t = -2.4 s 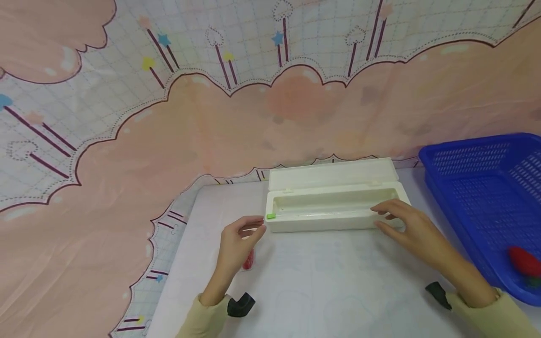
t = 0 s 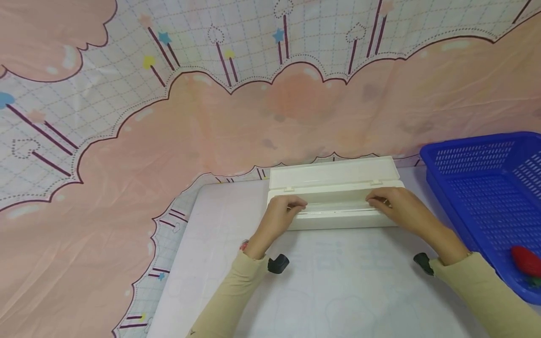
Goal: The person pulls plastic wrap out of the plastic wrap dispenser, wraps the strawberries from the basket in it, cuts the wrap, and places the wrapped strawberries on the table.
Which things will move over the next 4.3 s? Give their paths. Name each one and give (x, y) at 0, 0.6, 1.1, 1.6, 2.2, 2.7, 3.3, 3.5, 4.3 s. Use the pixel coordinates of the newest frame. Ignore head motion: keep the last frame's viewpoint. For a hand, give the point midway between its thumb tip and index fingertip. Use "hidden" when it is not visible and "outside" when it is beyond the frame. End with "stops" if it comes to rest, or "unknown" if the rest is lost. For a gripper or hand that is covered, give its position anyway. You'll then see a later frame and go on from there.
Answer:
left hand: (299, 206) (292, 205) (285, 203) (285, 205) (285, 199) (288, 209) (281, 201) (280, 198) (277, 190)
right hand: (362, 202) (368, 202) (370, 199) (368, 199) (373, 193) (373, 198) (375, 195) (375, 193) (378, 182)

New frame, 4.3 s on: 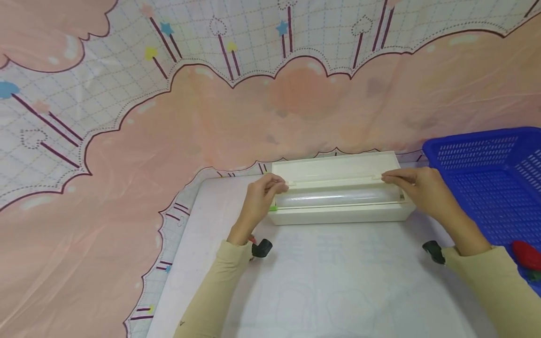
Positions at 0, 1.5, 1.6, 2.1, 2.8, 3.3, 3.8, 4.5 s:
clear plastic wrap sheet: (336, 192) (338, 185) (338, 185) (338, 182) (337, 180) (339, 177) (339, 175) (343, 175)
left hand: (279, 184) (277, 173) (276, 174) (274, 171) (269, 168) (267, 166) (260, 161) (255, 159)
right hand: (380, 178) (390, 170) (390, 169) (395, 167) (400, 162) (405, 157) (411, 152) (424, 144)

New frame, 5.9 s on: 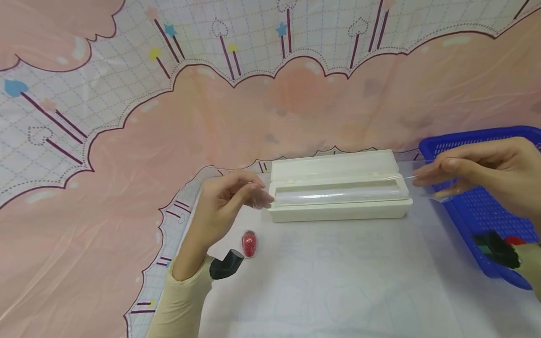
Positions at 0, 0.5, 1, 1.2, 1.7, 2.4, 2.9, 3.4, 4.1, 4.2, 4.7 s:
clear plastic wrap sheet: (341, 191) (344, 214) (342, 240) (344, 246) (343, 253) (342, 255) (343, 256) (344, 257) stops
left hand: (256, 188) (264, 218) (275, 246) (277, 254) (283, 266) (288, 277) (288, 286) (290, 293) (293, 293) (294, 291) (295, 296)
right hand: (428, 167) (423, 202) (412, 236) (411, 245) (401, 266) (391, 279) (390, 288) (398, 307) (389, 289) (388, 293) (390, 303)

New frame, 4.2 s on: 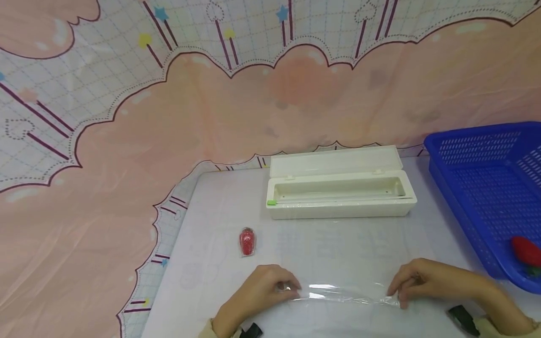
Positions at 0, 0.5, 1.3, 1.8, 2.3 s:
right hand: (391, 295) (393, 305) (394, 307) (394, 299) (411, 272)

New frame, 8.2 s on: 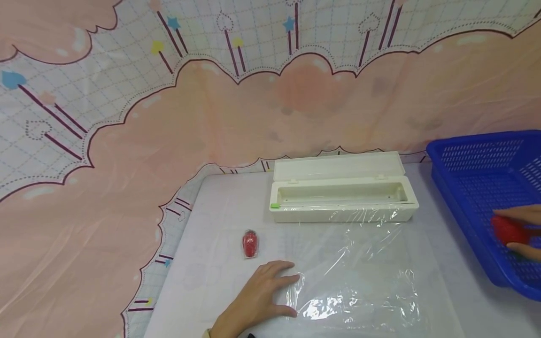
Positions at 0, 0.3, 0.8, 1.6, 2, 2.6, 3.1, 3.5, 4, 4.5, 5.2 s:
red strawberry with green leaves: (511, 231) (492, 230) (459, 225) (393, 245) (368, 262) (347, 283) (345, 293) stops
right hand: (485, 228) (465, 232) (449, 228) (384, 249) (358, 265) (336, 286) (335, 298) (334, 301) (332, 301) (338, 295) (364, 288)

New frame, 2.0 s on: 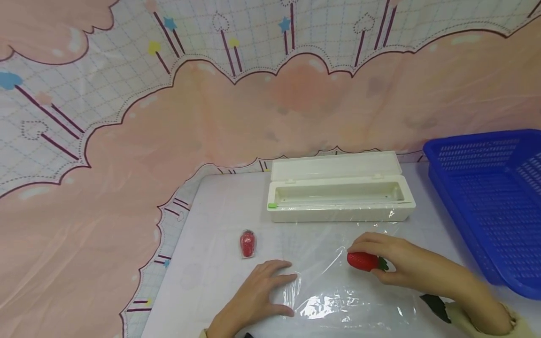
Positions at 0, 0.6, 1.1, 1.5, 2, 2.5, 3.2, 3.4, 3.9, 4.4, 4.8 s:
red strawberry with green leaves: (364, 261) (344, 282) (342, 292) stops
left hand: (291, 294) (290, 294) (290, 294) (291, 294) (291, 294) (291, 293) (290, 294) (290, 294) (290, 297) (289, 309) (285, 321)
right hand: (354, 265) (333, 285) (332, 297) (330, 300) (329, 300) (334, 295) (361, 287) (371, 289) (389, 303) (398, 320) (400, 322)

